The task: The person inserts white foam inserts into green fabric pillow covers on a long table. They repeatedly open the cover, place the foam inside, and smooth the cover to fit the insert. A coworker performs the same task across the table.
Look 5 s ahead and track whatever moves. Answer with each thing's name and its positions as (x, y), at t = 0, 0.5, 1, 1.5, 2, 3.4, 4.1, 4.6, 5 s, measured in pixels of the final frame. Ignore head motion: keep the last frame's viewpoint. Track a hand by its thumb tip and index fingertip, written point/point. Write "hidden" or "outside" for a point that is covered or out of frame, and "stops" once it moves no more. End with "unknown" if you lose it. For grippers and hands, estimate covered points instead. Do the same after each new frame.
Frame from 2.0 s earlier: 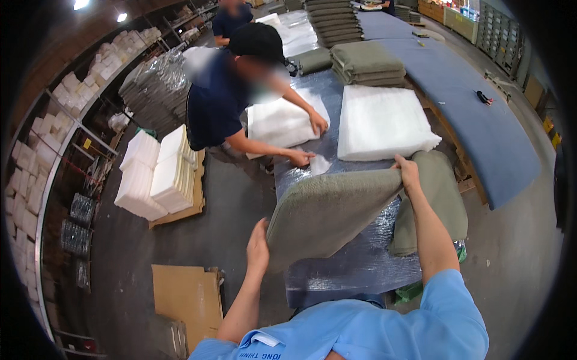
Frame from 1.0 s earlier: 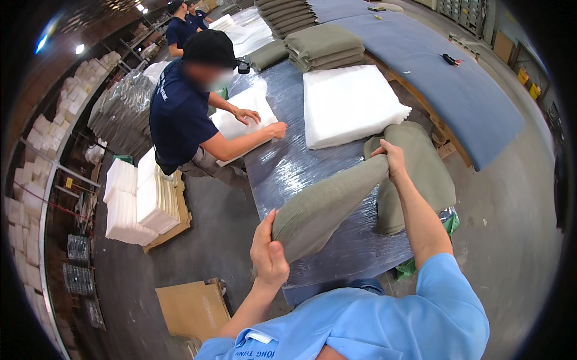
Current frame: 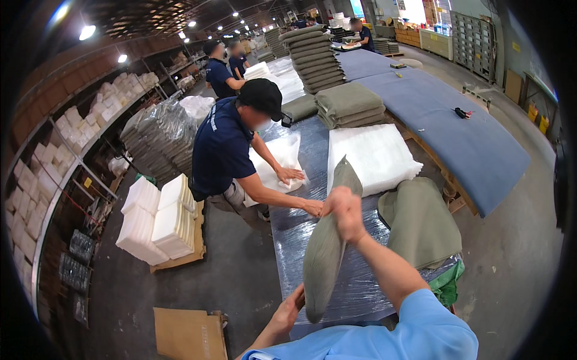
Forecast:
foam-filled green pillow cover: (326, 247) (338, 245) (354, 250) (351, 242) (343, 243) (343, 248) (345, 243) stops
left hand: (296, 296)/(308, 281) (334, 295)/(328, 259) (349, 179)/(352, 183) (344, 168)/(348, 174) (340, 158)/(339, 175) (345, 192)/(349, 186) (340, 186)/(340, 183) (336, 172)/(336, 175) (343, 168)/(339, 173)
right hand: (334, 201)/(331, 212) (337, 194)/(347, 173) (366, 172)/(366, 182) (362, 174)/(353, 184) (352, 184)/(347, 197) (358, 179)/(356, 185) (357, 189)/(358, 187) (354, 174)/(348, 181) (355, 178)/(347, 188)

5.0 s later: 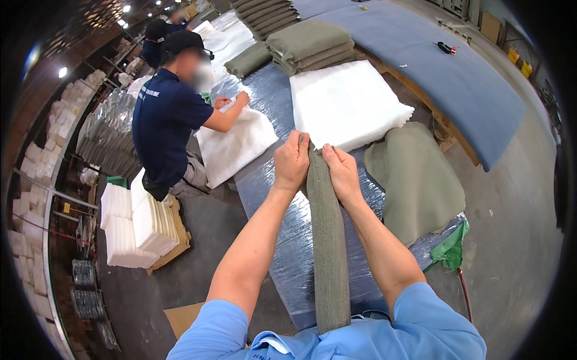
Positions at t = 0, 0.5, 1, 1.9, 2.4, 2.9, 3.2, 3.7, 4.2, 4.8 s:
foam-filled green pillow cover: (328, 238) (325, 241) (329, 242) (330, 241) (322, 234) (326, 237) (325, 236) (309, 268) (312, 265) (320, 303)
left hand: (303, 135)/(300, 140) (295, 146)/(316, 160) (305, 161)/(314, 161) (305, 171)/(306, 157) (291, 139)/(295, 145) (298, 148)/(313, 158) (307, 162)/(304, 160) (227, 260)/(237, 254) (261, 300)/(271, 293) (277, 319)/(288, 320)
right hand: (323, 146)/(316, 160) (319, 125)/(323, 142) (319, 127)/(327, 146) (322, 136)/(316, 141) (316, 146)/(308, 157) (305, 122)/(315, 141) (316, 125)/(321, 129) (393, 214)/(380, 215) (381, 201)/(376, 211) (370, 291)/(378, 269)

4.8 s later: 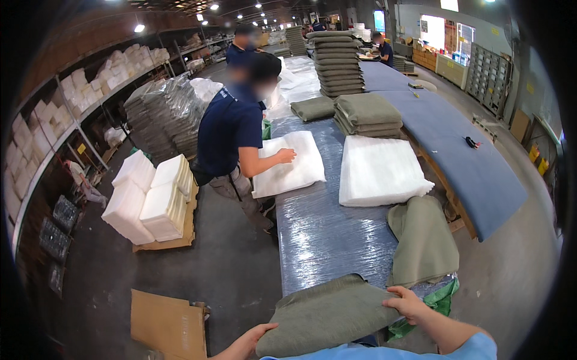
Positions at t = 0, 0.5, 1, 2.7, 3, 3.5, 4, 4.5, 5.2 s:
foam-filled green pillow cover: (329, 315) (334, 324) (327, 329) (332, 328) (334, 323) (336, 334) (325, 303) (320, 293) (348, 266)
left hand: (278, 324)/(285, 330) (289, 310)/(270, 306) (303, 300)/(301, 292) (291, 304)/(283, 295) (280, 321)/(264, 331) (279, 309)/(278, 320) (234, 304)/(250, 300) (238, 298)/(246, 291) (293, 184)/(311, 186)
right hand: (382, 303)/(387, 293) (359, 305)/(380, 298) (330, 289)/(332, 283) (342, 287)/(347, 273) (364, 299)/(382, 304) (360, 286)/(369, 296) (396, 273)/(377, 275) (391, 266)/(380, 263) (387, 314)/(374, 301)

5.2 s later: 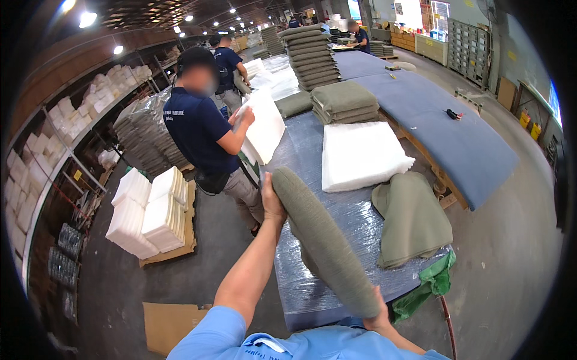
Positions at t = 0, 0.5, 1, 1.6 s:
foam-filled green pillow cover: (325, 243) (334, 228) (328, 236) (326, 236)
left hand: (264, 173)/(282, 173) (334, 242)/(319, 224) (333, 264)/(314, 239) (338, 273)/(313, 245)
right hand: (372, 288)/(359, 277) (342, 249)/(342, 227) (341, 232)/(338, 220) (339, 232)/(336, 222)

